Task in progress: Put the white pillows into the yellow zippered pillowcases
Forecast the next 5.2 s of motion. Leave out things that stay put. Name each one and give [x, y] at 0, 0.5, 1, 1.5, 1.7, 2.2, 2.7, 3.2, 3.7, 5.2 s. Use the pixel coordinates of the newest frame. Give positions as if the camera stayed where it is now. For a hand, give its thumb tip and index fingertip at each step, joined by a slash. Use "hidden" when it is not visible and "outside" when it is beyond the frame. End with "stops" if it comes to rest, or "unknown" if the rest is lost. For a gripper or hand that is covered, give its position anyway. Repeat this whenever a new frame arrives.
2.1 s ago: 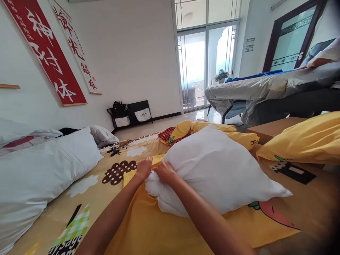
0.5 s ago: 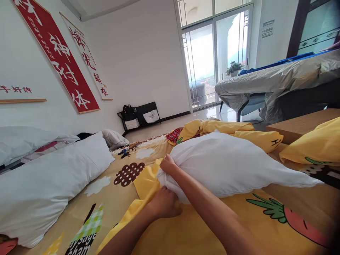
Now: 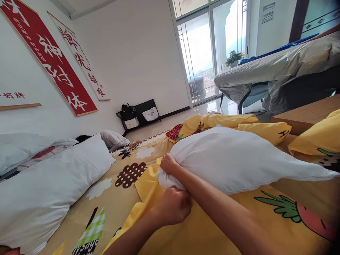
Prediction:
white pillow: [228, 161] [239, 175] [237, 181] [245, 185] [247, 184] [252, 185] [235, 179] [225, 162] [216, 150] [233, 194]
yellow pillowcase with rabbit print: [202, 223] [179, 232] [191, 236] [155, 221] [155, 223] [155, 218] [166, 230] [193, 230] [196, 227] [162, 232]
left hand: [190, 205]/[190, 206] [171, 205]/[163, 210] [172, 208]/[169, 215] [164, 180]/[166, 175] [161, 168]/[162, 166] [177, 157]/[176, 157] [172, 169]/[172, 171] [181, 205]/[174, 203] [184, 204]/[172, 203] [177, 197]/[173, 207]
right hand: [161, 170]/[161, 167] [173, 202]/[166, 190] [178, 165]/[170, 153] [188, 180]/[187, 163] [189, 179]/[187, 172] [183, 169]/[182, 169] [243, 233]/[210, 220] [192, 182]/[187, 183] [170, 177]/[171, 179] [198, 214]/[190, 214]

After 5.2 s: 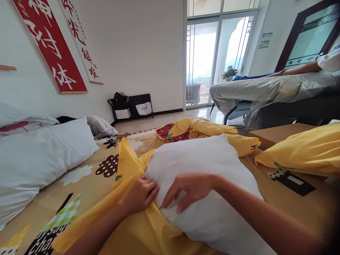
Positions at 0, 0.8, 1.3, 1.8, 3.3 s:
white pillow: [205, 188] [205, 194] [205, 170] [194, 189] [184, 172]
yellow pillowcase with rabbit print: [138, 216] [125, 203] [103, 157] [117, 157] [122, 174]
left hand: [157, 187]/[151, 195] [146, 149]/[149, 149] [150, 140]/[151, 141] [122, 176]/[121, 182] [83, 192]/[88, 195]
right hand: [173, 202]/[166, 202] [179, 170]/[177, 169] [161, 153]/[162, 158] [175, 189]/[171, 162] [186, 174]/[172, 158]

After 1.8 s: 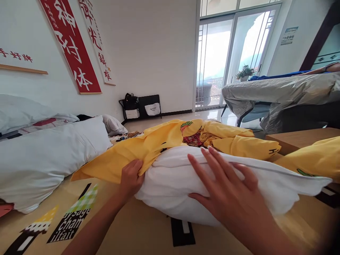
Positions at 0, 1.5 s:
white pillow: [212, 184] [198, 171]
yellow pillowcase with rabbit print: [135, 152] [138, 169]
left hand: [140, 170]/[139, 175] [105, 181]/[109, 184]
right hand: [192, 183]/[190, 158] [199, 173]/[186, 156]

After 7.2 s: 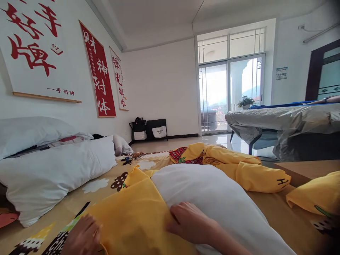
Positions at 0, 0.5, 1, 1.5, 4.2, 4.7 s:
white pillow: [212, 202] [207, 202] [210, 203] [213, 204] [225, 220] [228, 226]
yellow pillowcase with rabbit print: [133, 216] [142, 218] [147, 221] [146, 230] [143, 186] [136, 188]
left hand: [99, 227]/[104, 227] [125, 214]/[123, 209] [133, 228]/[124, 243] unknown
right hand: [170, 225]/[176, 227] [175, 234]/[171, 230] unknown

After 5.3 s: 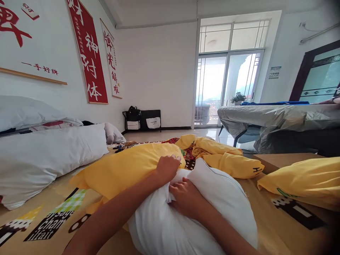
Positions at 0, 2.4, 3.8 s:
white pillow: [194, 211] [168, 206] [149, 224]
yellow pillowcase with rabbit print: [127, 170] [167, 161] [169, 183]
left hand: [173, 165]/[176, 163] [129, 168]/[130, 167] [116, 201]/[119, 194]
right hand: [171, 199]/[170, 195] [154, 251]/[141, 245] [228, 229]/[225, 244]

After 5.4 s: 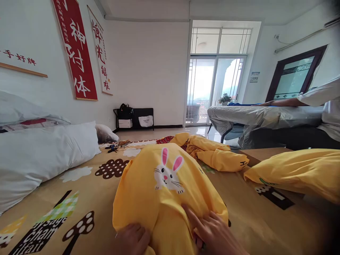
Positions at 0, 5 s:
left hand: [149, 231]/[148, 237] [136, 234]/[150, 217]
right hand: [199, 225]/[182, 204] [166, 218]/[156, 203]

